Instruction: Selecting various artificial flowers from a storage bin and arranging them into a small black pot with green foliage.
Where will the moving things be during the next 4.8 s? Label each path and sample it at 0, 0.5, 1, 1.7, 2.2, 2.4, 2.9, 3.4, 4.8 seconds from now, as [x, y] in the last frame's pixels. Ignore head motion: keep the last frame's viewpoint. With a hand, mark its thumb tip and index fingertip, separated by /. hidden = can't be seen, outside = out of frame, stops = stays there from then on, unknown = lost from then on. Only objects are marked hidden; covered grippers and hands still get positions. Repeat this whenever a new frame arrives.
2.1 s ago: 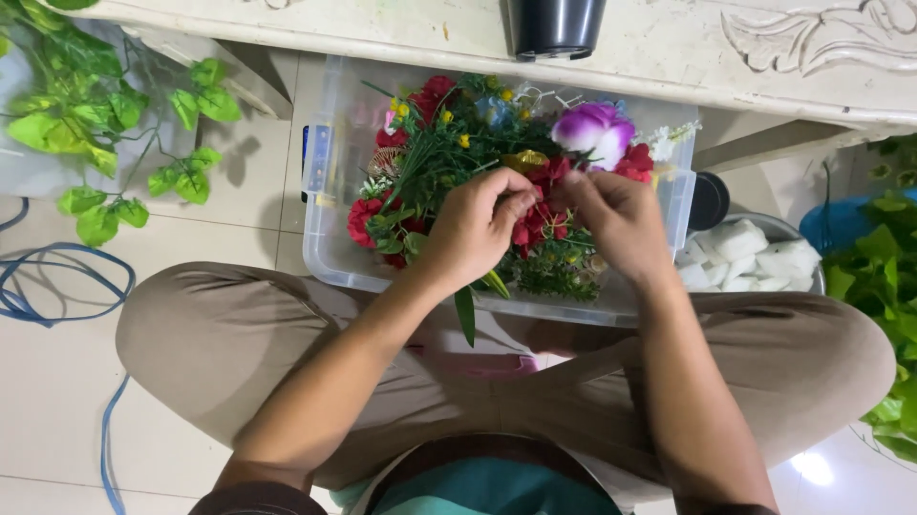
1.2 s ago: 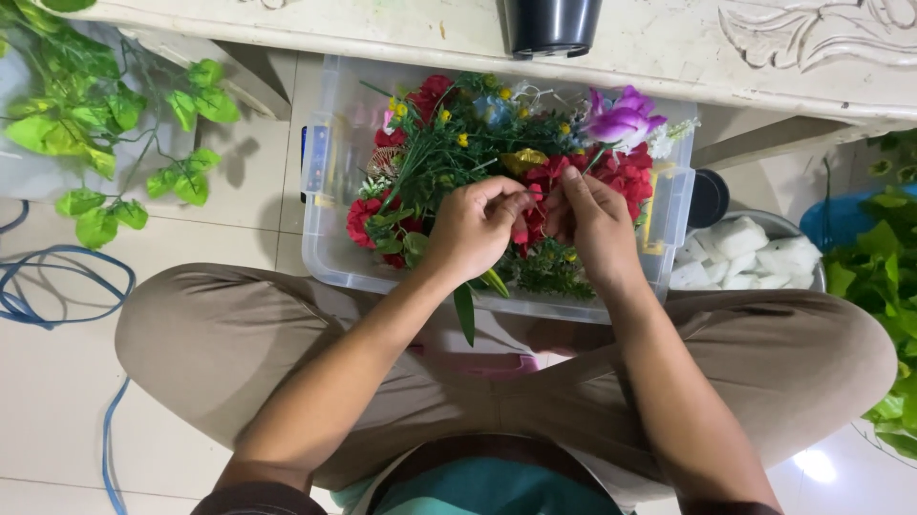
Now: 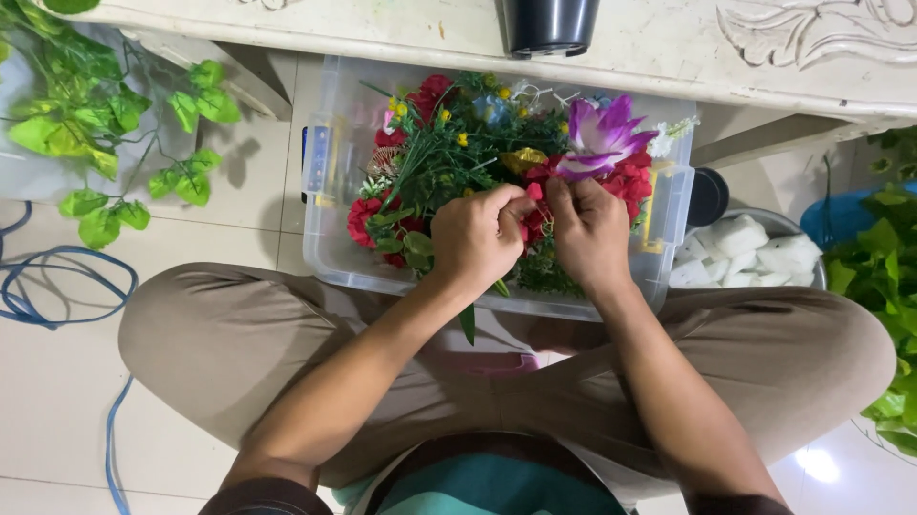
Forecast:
purple and white artificial flower: [602, 140] [572, 160] [546, 105] [510, 130] [505, 124] [505, 124] [540, 141] [536, 148] [557, 139]
left hand: [512, 199]/[527, 202] [514, 211]/[531, 209] [527, 188]/[524, 190] [523, 185]/[515, 175] [525, 179]/[521, 164] [514, 175]/[514, 163] [526, 185]/[536, 170] [537, 187]/[539, 181] [532, 185]/[553, 188]
right hand: [560, 184]/[560, 227] [548, 205]/[566, 237] [552, 187]/[548, 196] [545, 199]/[526, 205] [553, 193]/[532, 209] [533, 207]/[517, 223] [541, 208]/[531, 229] [560, 203]/[555, 244] [549, 220]/[537, 242]

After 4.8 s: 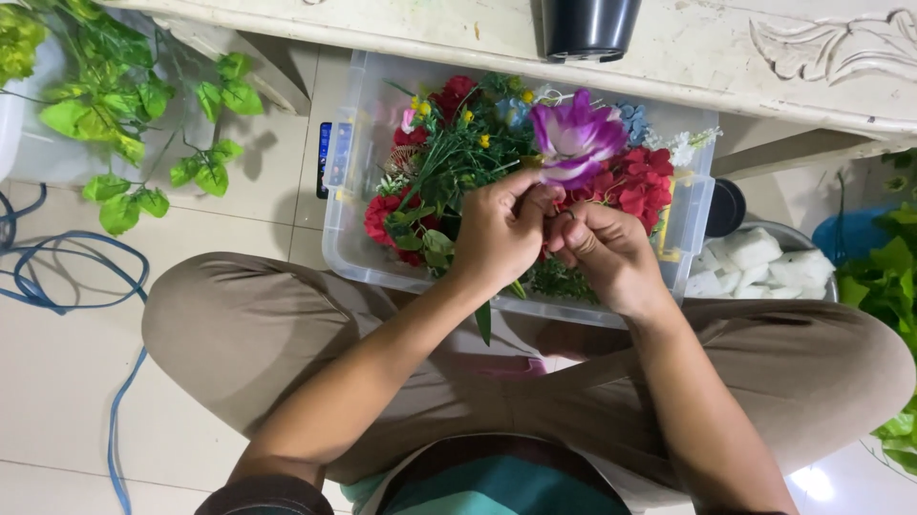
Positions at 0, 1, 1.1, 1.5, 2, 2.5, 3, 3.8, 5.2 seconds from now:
purple and white artificial flower: [576, 140] [565, 114] [571, 124] [571, 131] [543, 148] [535, 156] [533, 170] [535, 153] [560, 131]
left hand: [549, 186]/[571, 189] [548, 161]/[548, 161] [552, 163]/[547, 159] [559, 172]/[556, 168] [578, 184]/[558, 205] [561, 188]/[536, 212] [545, 208]/[533, 200] [530, 186]/[533, 211] [545, 199]/[550, 190]
right hand: [565, 221]/[551, 243] [590, 188]/[580, 182] [601, 192]/[579, 188] [585, 188]/[579, 204] [550, 210]/[580, 161] [530, 209]/[560, 173] [540, 207]/[569, 174] [545, 193]/[560, 176] [557, 188]/[559, 180]

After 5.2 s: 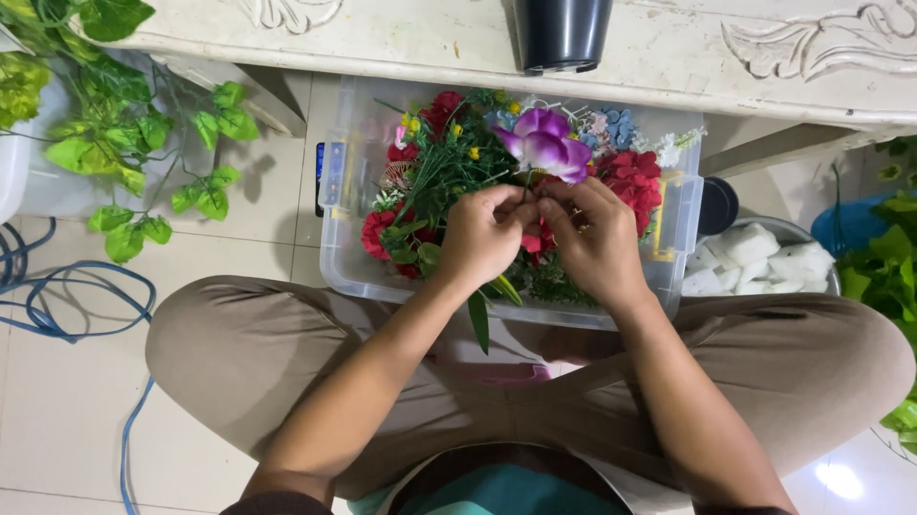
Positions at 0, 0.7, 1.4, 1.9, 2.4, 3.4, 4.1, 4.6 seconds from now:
purple and white artificial flower: [543, 146] [543, 140] [560, 143] [595, 151] [591, 132] [575, 158] [612, 137] [675, 107]
left hand: [534, 211]/[538, 202] [549, 205]/[547, 206] [544, 204]/[544, 197] [535, 196]/[544, 193] [550, 195]/[547, 186] [533, 199]/[536, 196] [552, 183]/[554, 170] [576, 41]/[494, 3]
right hand: [543, 201]/[544, 193] [551, 194]/[545, 197] [553, 191]/[554, 202] [561, 183]/[541, 181] [564, 178]/[570, 180] [542, 207]/[555, 216] [578, 176]/[580, 202] [624, 145]/[615, 168]

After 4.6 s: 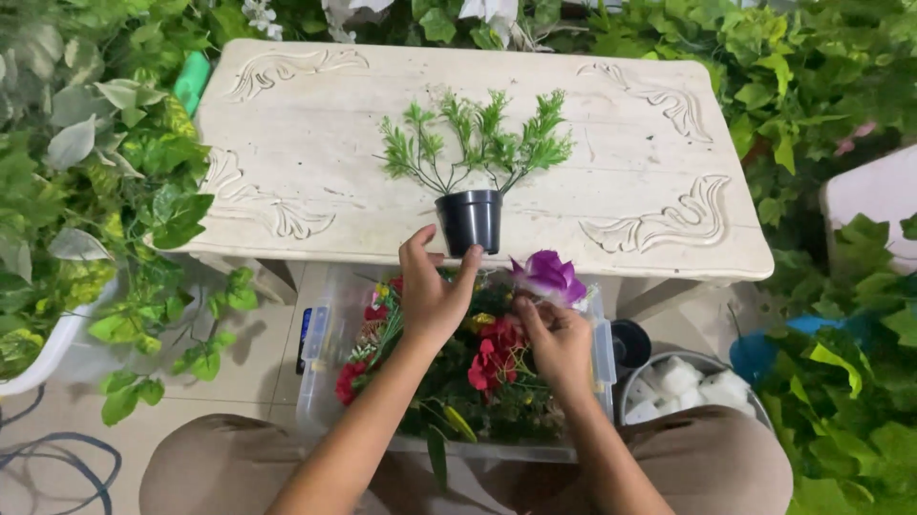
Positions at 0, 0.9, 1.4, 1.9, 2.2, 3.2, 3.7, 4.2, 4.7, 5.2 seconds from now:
purple and white artificial flower: [547, 279] [581, 267] [530, 291] [534, 290] [530, 297] [509, 316] [507, 307] [513, 300] stops
small black pot with green foliage: [470, 222] [483, 302] [489, 320] [495, 327] [498, 330] [495, 331] [491, 329] [491, 327] stops
left hand: [478, 248]/[434, 229] [508, 331]/[461, 280] [518, 350]/[477, 289] [523, 359]/[482, 290] [525, 361]/[491, 297] [528, 366]/[485, 299] [529, 353]/[483, 296] [527, 353]/[485, 300] [527, 346]/[485, 297] [530, 346]/[487, 292]
right hand: [522, 302]/[521, 317] [543, 296]/[548, 313] [508, 317]/[524, 339] [516, 323]/[528, 343] [522, 321]/[525, 342] [512, 333]/[520, 354] [519, 341]/[527, 345] [512, 332]/[519, 341] [501, 331]/[515, 328] [517, 324]/[529, 320]

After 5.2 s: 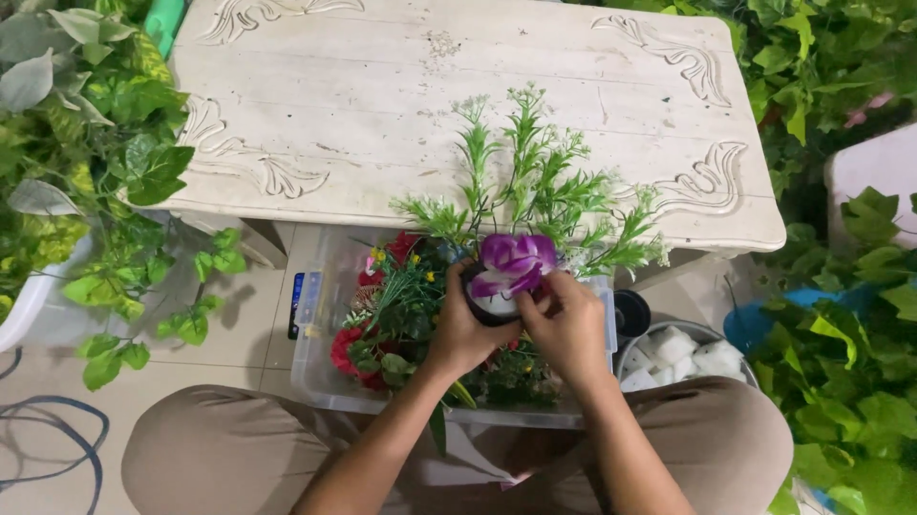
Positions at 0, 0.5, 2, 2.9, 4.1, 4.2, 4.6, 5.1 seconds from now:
purple and white artificial flower: [514, 265] [514, 268] [527, 271] [514, 270] [511, 279] [512, 277] [531, 260] [541, 254]
right hand: [521, 296]/[533, 292] [519, 301]/[531, 302] [531, 285]/[533, 307] [501, 299]/[509, 303] [524, 297]/[530, 302] [525, 294]/[532, 298] [528, 293]/[538, 301] [528, 286]/[539, 295]

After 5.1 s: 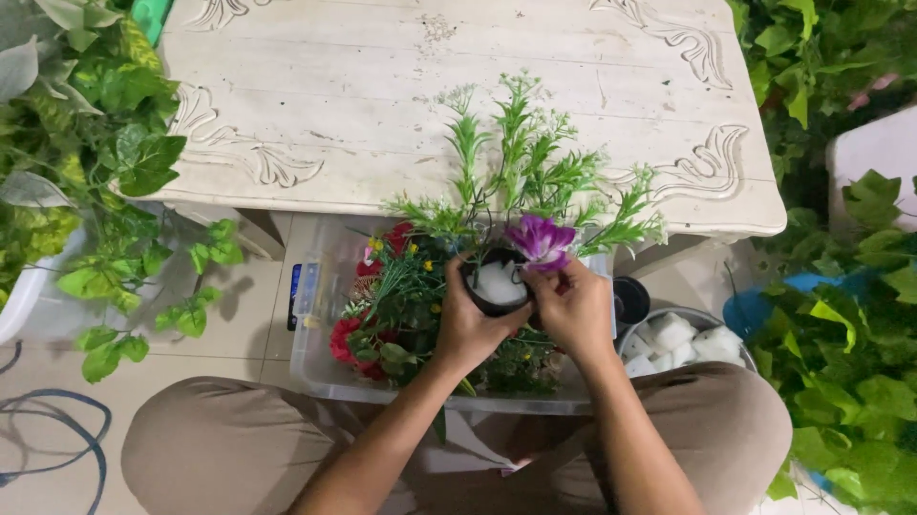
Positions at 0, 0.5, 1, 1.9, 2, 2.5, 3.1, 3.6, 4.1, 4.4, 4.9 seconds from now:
purple and white artificial flower: [540, 242] [534, 251] [531, 251] [534, 259] [537, 261] [535, 250] [520, 271] [510, 242] [513, 236] [526, 213] [526, 122]
small black pot with green foliage: [497, 280] [495, 280] [492, 280] [500, 285] [496, 285] [498, 283] [490, 280] [481, 268] [485, 268] [498, 244] [496, 155]
left hand: [537, 304]/[482, 256] [534, 304]/[479, 257] [534, 301]/[473, 250] [535, 311]/[486, 254] [536, 309]/[486, 252] [539, 308]/[485, 249] [535, 305]/[480, 251] [531, 290]/[466, 238] [530, 288]/[459, 239] [489, 261]/[468, 217] [490, 163]/[464, 139]
right hand: [527, 275]/[538, 284] [528, 281]/[538, 290] [529, 281]/[535, 286] [523, 276]/[532, 279] [536, 271]/[533, 289] [526, 277]/[536, 286] [524, 291]/[526, 301] [532, 278]/[539, 274] [521, 282]/[532, 267] [526, 260]/[545, 243] [514, 171]/[538, 156]

